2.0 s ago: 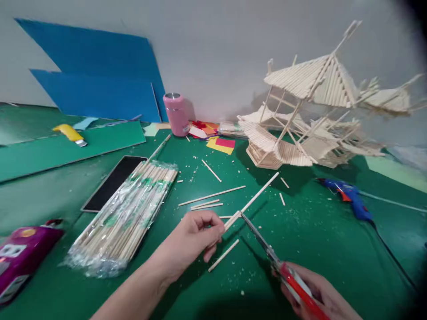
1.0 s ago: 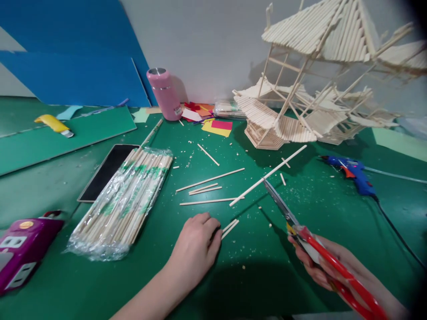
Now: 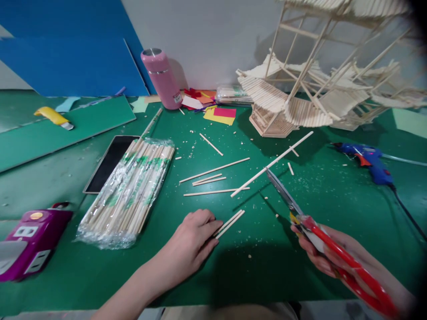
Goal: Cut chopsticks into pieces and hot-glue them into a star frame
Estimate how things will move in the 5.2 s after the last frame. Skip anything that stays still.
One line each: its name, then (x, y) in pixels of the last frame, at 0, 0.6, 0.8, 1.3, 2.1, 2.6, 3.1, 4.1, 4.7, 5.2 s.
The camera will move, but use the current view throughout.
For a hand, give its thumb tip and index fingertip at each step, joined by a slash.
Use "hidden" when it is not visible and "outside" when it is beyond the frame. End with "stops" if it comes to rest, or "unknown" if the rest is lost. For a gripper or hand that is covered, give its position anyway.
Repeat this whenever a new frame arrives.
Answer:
short chopstick piece: (229, 222) (231, 219) (233, 219) (230, 221) (232, 220) (230, 221) (229, 220) (238, 216) stops
short chopstick piece: (230, 225) (233, 221) (235, 220) (232, 223) (234, 221) (232, 223) (232, 222) (241, 216) stops
left hand: (215, 237)/(225, 234) (226, 231)/(227, 226) (226, 229)/(228, 229) (224, 228)/(224, 224) (224, 226)/(225, 228) (223, 230)/(222, 224) (221, 229)/(220, 226) (236, 221)/(236, 219) (234, 220)/(236, 220) (231, 224)/(233, 219)

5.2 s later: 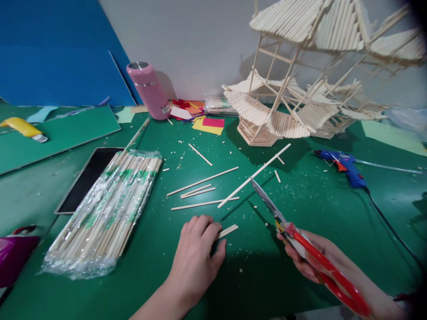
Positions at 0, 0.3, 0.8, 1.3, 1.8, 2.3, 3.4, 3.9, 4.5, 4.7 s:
red-handled scissors: (291, 230) (292, 230) (291, 230) (291, 230) (290, 230) (290, 230) (287, 234) stops
long wooden chopstick: (254, 176) (256, 175) (256, 175) (256, 176) (255, 175) (255, 176) (248, 180) (243, 183) stops
short chopstick piece: (227, 229) (220, 234) (225, 231) (228, 230) (227, 229) (228, 227) (213, 187) (215, 195) (221, 198) (222, 198)
short chopstick piece: (228, 232) (221, 236) (227, 233) (229, 232) (229, 231) (230, 233) (218, 241) stops
left hand: (221, 238)/(223, 233) (207, 247)/(209, 237) (216, 244)/(222, 242) (220, 238)/(223, 238) (220, 233)/(219, 242) (218, 230)/(217, 239) (214, 193)/(215, 194) (222, 200)/(218, 207) (225, 202)/(221, 211) (226, 203)/(221, 211)
right hand: (296, 249)/(281, 237) (295, 250)/(281, 239) (294, 247)/(282, 240) (294, 246)/(281, 240) (292, 243)/(281, 241) (292, 251)/(280, 240) (301, 257)/(277, 239) unknown

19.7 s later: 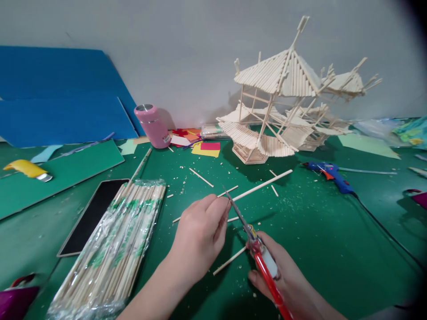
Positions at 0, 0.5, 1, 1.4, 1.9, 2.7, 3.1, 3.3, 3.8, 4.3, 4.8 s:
red-handled scissors: (256, 245) (257, 244) (256, 238) (256, 237) (258, 235) (259, 237) (260, 238) (260, 234) (260, 238) (276, 225) (287, 222)
long wooden chopstick: (252, 190) (252, 191) (248, 188) (246, 186) (246, 185) (248, 187) (244, 191) (246, 188) (247, 189) (204, 152) (250, 195)
left hand: (227, 209)/(230, 214) (229, 208)/(229, 221) (226, 204)/(227, 218) (227, 203)/(228, 215) (229, 204)/(229, 215) (229, 204)/(230, 216) (230, 204)/(231, 217) (230, 203)/(231, 217) (231, 205)/(233, 217) (206, 184)/(210, 192) (231, 207)/(234, 222)
right hand: (248, 273)/(252, 257) (250, 267)/(249, 248) (251, 258)/(251, 248) (254, 255)/(254, 246) (254, 252)/(256, 245) (254, 249)/(259, 250) (252, 253)/(256, 247) (253, 248)/(257, 247) (251, 249)/(258, 249) (271, 245)/(269, 228) (299, 232)/(299, 215)

